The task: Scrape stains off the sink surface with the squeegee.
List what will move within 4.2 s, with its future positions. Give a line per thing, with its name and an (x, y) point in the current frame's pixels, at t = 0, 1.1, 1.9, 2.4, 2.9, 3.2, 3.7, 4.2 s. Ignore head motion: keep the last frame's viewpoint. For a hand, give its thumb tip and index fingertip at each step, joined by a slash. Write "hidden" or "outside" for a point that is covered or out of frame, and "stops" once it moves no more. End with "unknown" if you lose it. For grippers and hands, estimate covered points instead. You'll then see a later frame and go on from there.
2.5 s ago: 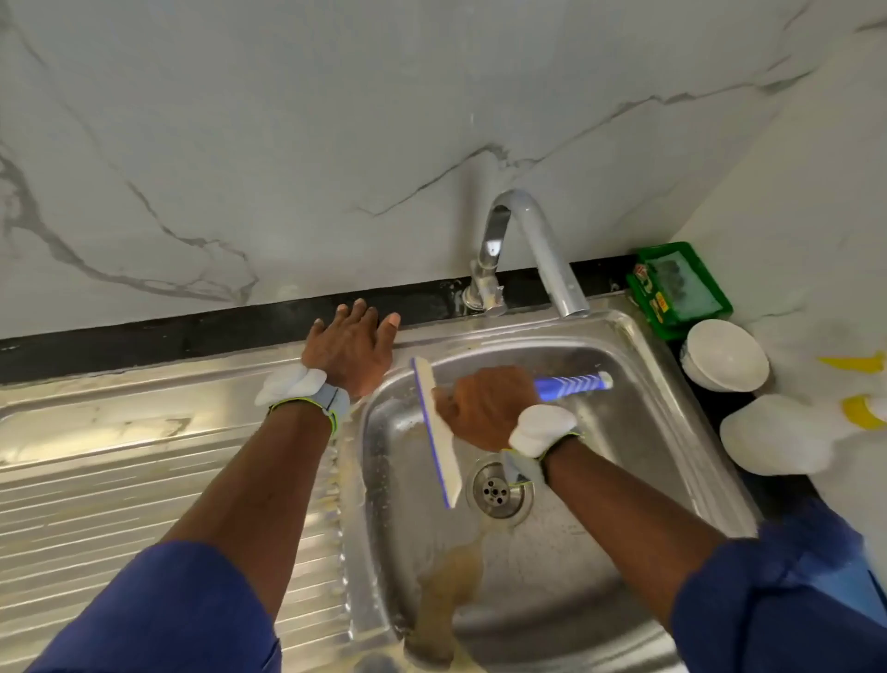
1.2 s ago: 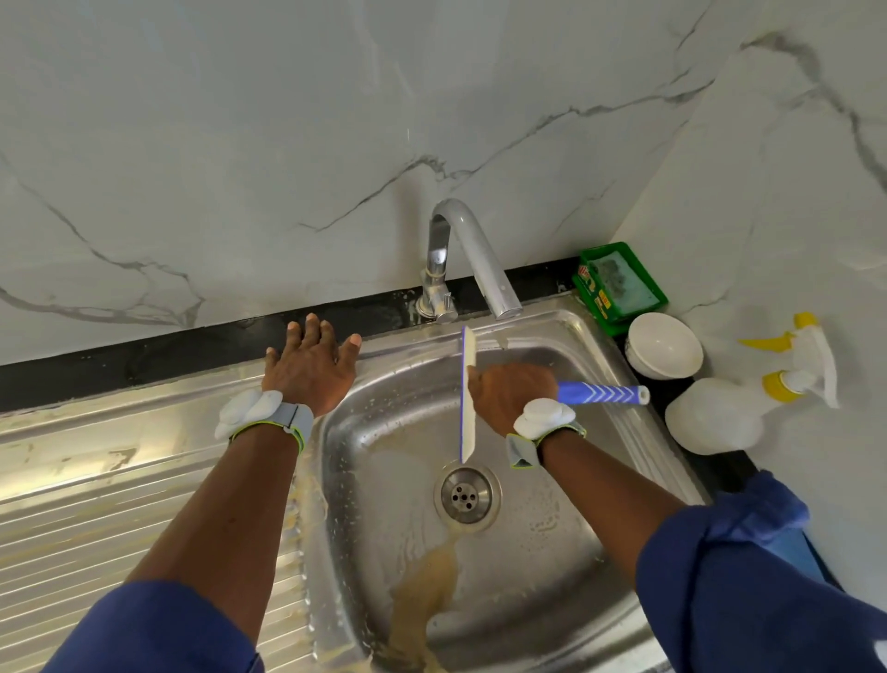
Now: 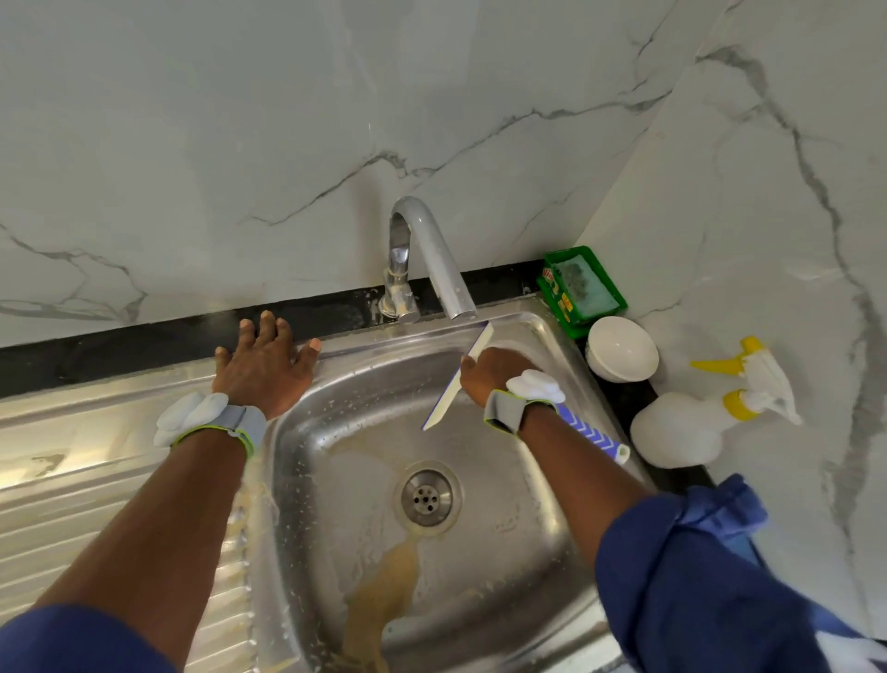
blue and white squeegee: (506, 393) (570, 569) outside outside outside outside (393, 582) (338, 506)
left hand: (311, 342)/(280, 323) (330, 367)/(279, 320) (331, 386)/(277, 323) (328, 400)/(273, 326) (326, 399)/(275, 326) (318, 392)/(277, 323) (298, 378)/(277, 322) (289, 346)/(278, 321)
right hand: (471, 352)/(485, 369) (569, 501)/(573, 515) (418, 618)/(423, 613) outside outside (434, 657)/outside (335, 580)/(354, 578) (270, 502)/(315, 517)

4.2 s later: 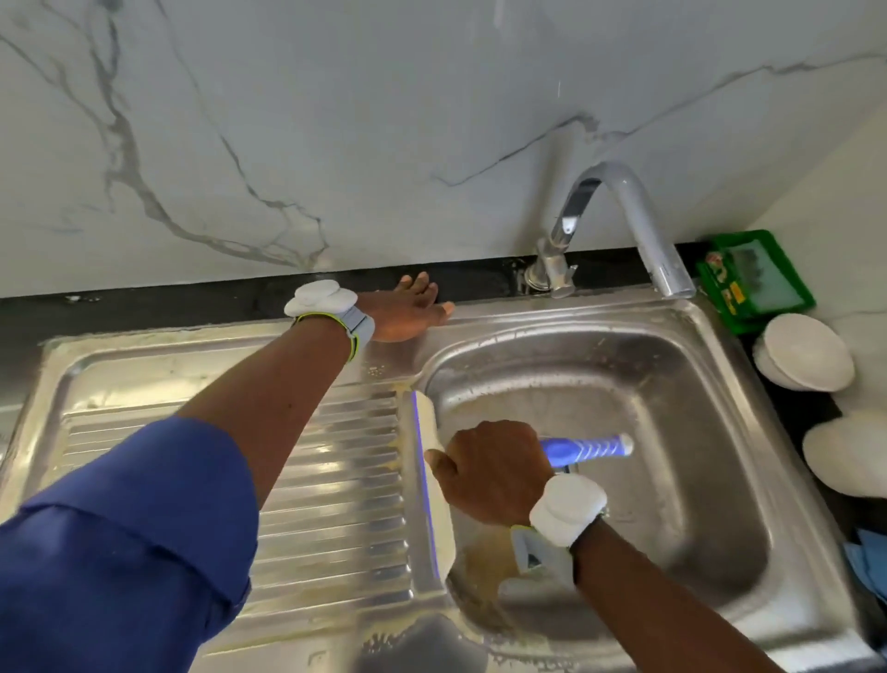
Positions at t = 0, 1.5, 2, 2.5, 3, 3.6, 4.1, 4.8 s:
blue and white squeegee: (496, 465) (513, 420) (652, 386) (649, 371) (486, 417) (498, 498) (521, 533) (567, 483)
left hand: (448, 308)/(432, 283) (450, 306)/(434, 282) (467, 329)/(433, 281) (469, 332)/(432, 280) (453, 308)/(433, 281) (457, 312)/(433, 282) (459, 327)/(432, 280) (459, 342)/(431, 278)
right hand: (434, 449)/(475, 471) (487, 401)/(493, 405) (614, 350)/(628, 366) (619, 360)/(630, 365) (467, 391)/(467, 387) (459, 521)/(447, 506) (491, 588)/(503, 585) (510, 487)/(532, 484)

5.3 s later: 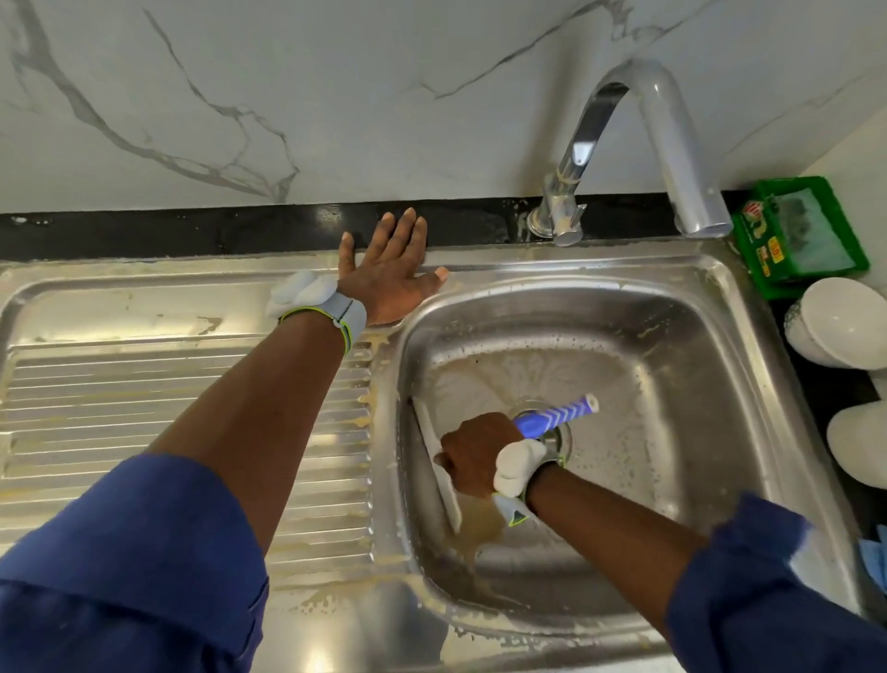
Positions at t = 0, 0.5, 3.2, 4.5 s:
blue and white squeegee: (488, 444) (579, 414) hidden (522, 448)
left hand: (443, 269)/(422, 220) (445, 267)/(422, 220) (452, 286)/(422, 217) (452, 284)/(421, 213)
right hand: (442, 452)/(460, 449) (535, 397)/(543, 407) unknown

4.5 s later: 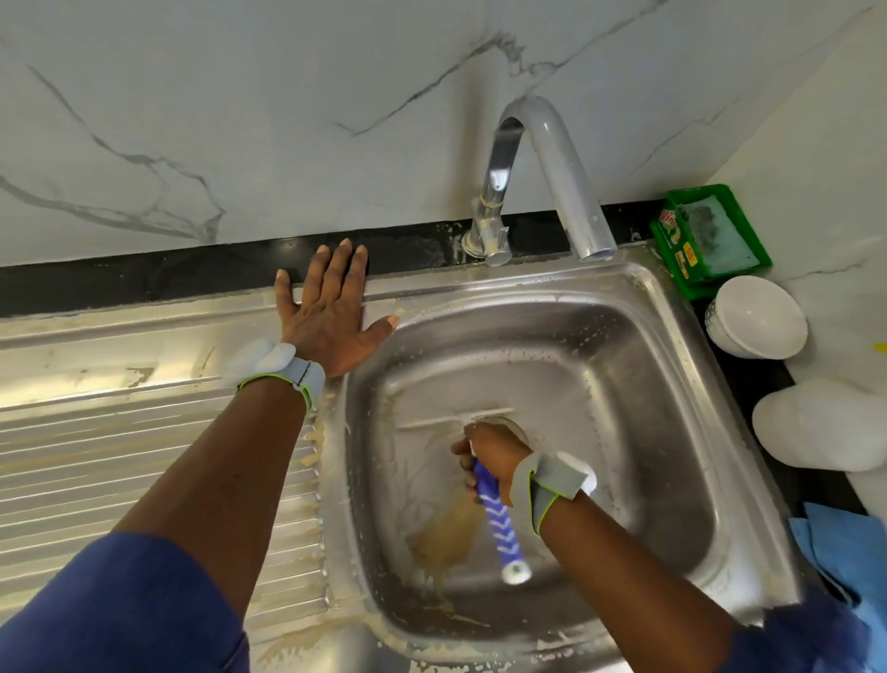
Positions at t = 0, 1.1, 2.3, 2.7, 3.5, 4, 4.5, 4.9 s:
blue and white squeegee: (478, 465) (474, 492) (511, 471) (522, 458) (546, 431) (557, 417) (536, 437) (478, 485)
right hand: (469, 425)/(453, 449) (475, 509)/(507, 503) (494, 435)/(531, 428) unknown

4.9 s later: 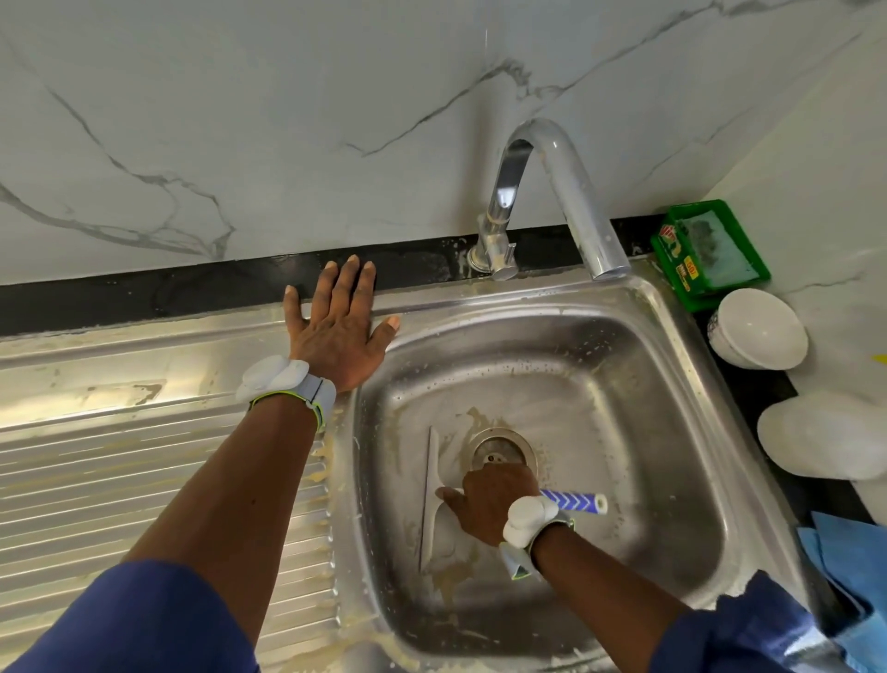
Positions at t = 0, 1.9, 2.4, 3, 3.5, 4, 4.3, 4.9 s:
blue and white squeegee: (485, 497) hidden (555, 437) (554, 466) (506, 501) (552, 425) (557, 364) (577, 368)
left hand: (392, 311)/(365, 260) (390, 318)/(361, 261) (391, 318)/(362, 259) (391, 312)/(364, 260) (392, 313)/(365, 261) (486, 273)/(464, 236) (516, 241)/(505, 248) (511, 239)/(503, 261)

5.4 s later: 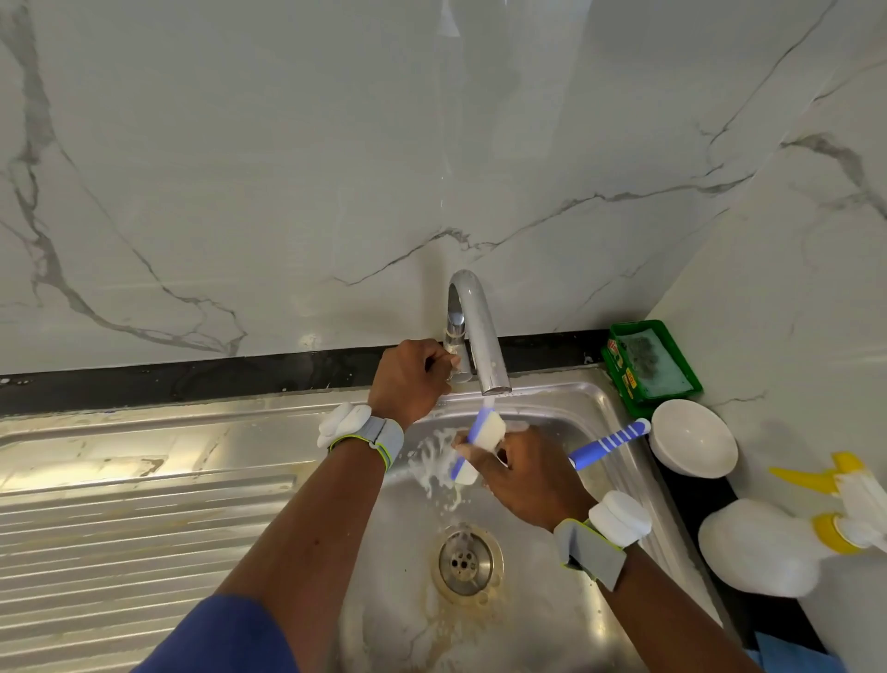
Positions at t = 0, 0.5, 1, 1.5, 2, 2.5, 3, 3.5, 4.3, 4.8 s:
blue and white squeegee: (524, 458) (485, 442) (477, 434) (477, 458) (497, 521) (509, 581) (464, 639) outside (12, 589) outside
left hand: (445, 358)/(443, 376) (433, 372)/(425, 390) (434, 373)/(428, 389) (425, 374)/(423, 389) (464, 352)/(450, 356) (446, 400)/(438, 398) (332, 498)/(332, 499) (153, 600)/(169, 594) outside outside
right hand: (458, 441)/(491, 476) (454, 415)/(453, 433) (492, 396)/(467, 395) (480, 408)/(469, 423) (481, 472)/(487, 486) (518, 480)/(507, 526) (489, 556)/(465, 591) (257, 664)/outside outside outside

